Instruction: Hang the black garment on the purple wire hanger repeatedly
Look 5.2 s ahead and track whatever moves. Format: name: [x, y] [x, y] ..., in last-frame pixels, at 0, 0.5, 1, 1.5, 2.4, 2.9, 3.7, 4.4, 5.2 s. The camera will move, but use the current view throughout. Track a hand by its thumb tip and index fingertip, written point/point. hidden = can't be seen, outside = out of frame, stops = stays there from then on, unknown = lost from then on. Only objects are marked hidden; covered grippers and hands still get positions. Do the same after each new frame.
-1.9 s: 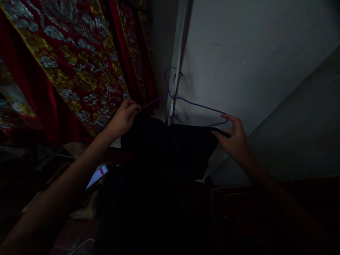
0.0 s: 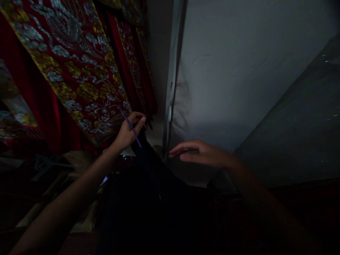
black garment: [151, 198] [145, 201] [162, 168] [152, 174] [153, 179] [152, 181] [161, 181] [159, 177] [160, 177]
purple wire hanger: [133, 130] [155, 161] [202, 107] [169, 112] stops
left hand: [146, 118]/[146, 117] [186, 152]/[191, 153] unknown

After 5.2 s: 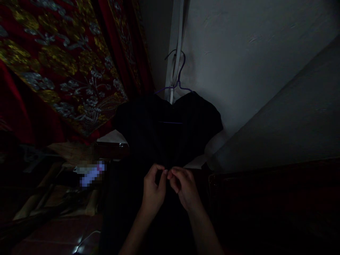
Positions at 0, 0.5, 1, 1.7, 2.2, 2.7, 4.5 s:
black garment: [162, 166] [160, 165] [169, 168] [166, 167] [161, 171] [157, 174] [161, 182]
left hand: [166, 171]/[166, 173] [165, 165]/[166, 167] [172, 119]/[180, 108] [174, 117]/[174, 120] [172, 101]/[171, 106] [120, 133]/[123, 140] [125, 128]/[128, 131]
right hand: [172, 168]/[170, 179] [180, 109]/[175, 116] [181, 118]/[175, 126] [178, 122]/[175, 129] [168, 133]/[167, 140] [173, 166]/[171, 174] unknown

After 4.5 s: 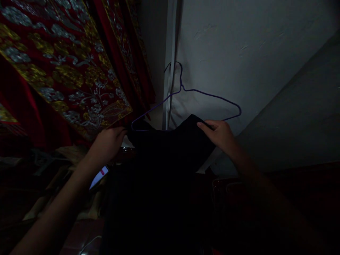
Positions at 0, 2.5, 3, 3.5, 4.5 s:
black garment: [159, 184] [163, 171] [167, 167] [149, 197] [166, 171]
purple wire hanger: [182, 101] [171, 96] [186, 83] [142, 132] [169, 102]
left hand: [125, 132]/[129, 135] [139, 102]/[140, 99] [149, 92]/[154, 85] [152, 130]/[161, 132] [159, 161]/[161, 156]

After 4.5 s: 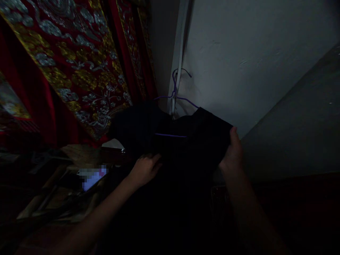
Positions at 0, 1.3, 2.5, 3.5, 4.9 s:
black garment: [167, 174] [163, 172] [163, 174] [155, 179] [151, 193]
left hand: [161, 164]/[162, 159] [167, 182]/[170, 184] [170, 128]/[176, 123] [120, 133]/[119, 141] [135, 161]/[131, 165]
right hand: [231, 127]/[220, 126] [172, 175]/[170, 180] [179, 127]/[177, 133] [169, 164]/[168, 168] [181, 133]/[184, 138]

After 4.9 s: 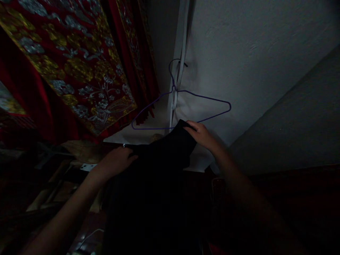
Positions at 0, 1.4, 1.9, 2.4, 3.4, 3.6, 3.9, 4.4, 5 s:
black garment: [154, 188] [168, 169] [168, 172] [169, 169] [148, 186] [163, 165] [164, 158] [158, 165] [157, 167]
purple wire hanger: [177, 104] [174, 96] [174, 98] [172, 92] [153, 132] [193, 100] [183, 87] [179, 97] [179, 97]
left hand: [137, 157]/[133, 161] [141, 106]/[144, 108] [153, 101]/[152, 99] [145, 101]/[147, 101] [171, 132]/[173, 116] [134, 125]/[145, 125] [150, 145]/[150, 143] [148, 166]/[145, 163] [146, 175]/[145, 173]
right hand: [183, 127]/[187, 133] [218, 102]/[217, 103] unknown

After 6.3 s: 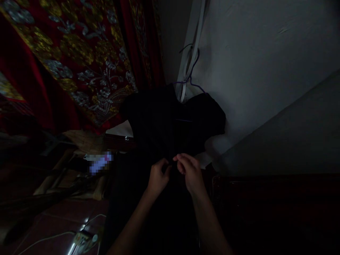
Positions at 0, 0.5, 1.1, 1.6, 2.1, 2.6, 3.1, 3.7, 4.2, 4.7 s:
black garment: [165, 163] [168, 162] [169, 159] [166, 162] [166, 161] [165, 161] [171, 175] [165, 193] [164, 174] [167, 175]
left hand: [170, 166]/[170, 168] [171, 155]/[172, 152] [175, 113]/[178, 115] [175, 105]/[174, 109] [119, 120]/[122, 126] [126, 108]/[130, 112] [155, 138]/[159, 139] [184, 155]/[186, 154] [168, 151]/[168, 148] [148, 133]/[145, 133]
right hand: [178, 152]/[175, 158] [178, 114]/[173, 121] [181, 114]/[179, 123] [178, 126]/[175, 132] [178, 152]/[175, 160] [177, 156]/[173, 165] [188, 158]/[186, 166] [184, 169]/[181, 170] [189, 115]/[185, 115] [216, 119]/[224, 129]

